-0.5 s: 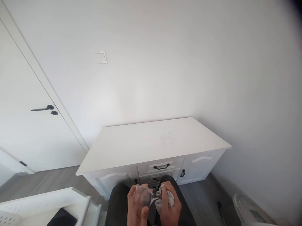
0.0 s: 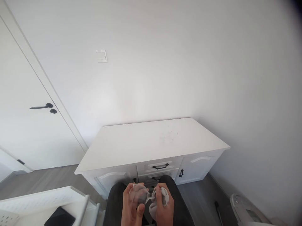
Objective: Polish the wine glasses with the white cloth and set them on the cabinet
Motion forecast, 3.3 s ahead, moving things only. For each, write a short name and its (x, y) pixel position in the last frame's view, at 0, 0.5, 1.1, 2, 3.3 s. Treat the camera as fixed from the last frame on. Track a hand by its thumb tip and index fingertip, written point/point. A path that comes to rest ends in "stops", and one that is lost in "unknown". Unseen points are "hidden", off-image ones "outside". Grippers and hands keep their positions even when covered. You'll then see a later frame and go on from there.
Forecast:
clear wine glass: (142, 196) (142, 203) (148, 203) (165, 175) (177, 141)
white cloth: (158, 201) (150, 201) (158, 217) outside outside
left hand: (144, 205)/(144, 184) (145, 215)/(144, 187) (145, 220)/(143, 190) (153, 199)/(146, 182) (133, 207)/(133, 207)
right hand: (157, 185)/(155, 194) (154, 182)/(149, 193) (152, 183)/(150, 194) (164, 174)/(161, 172) (180, 165)/(181, 165)

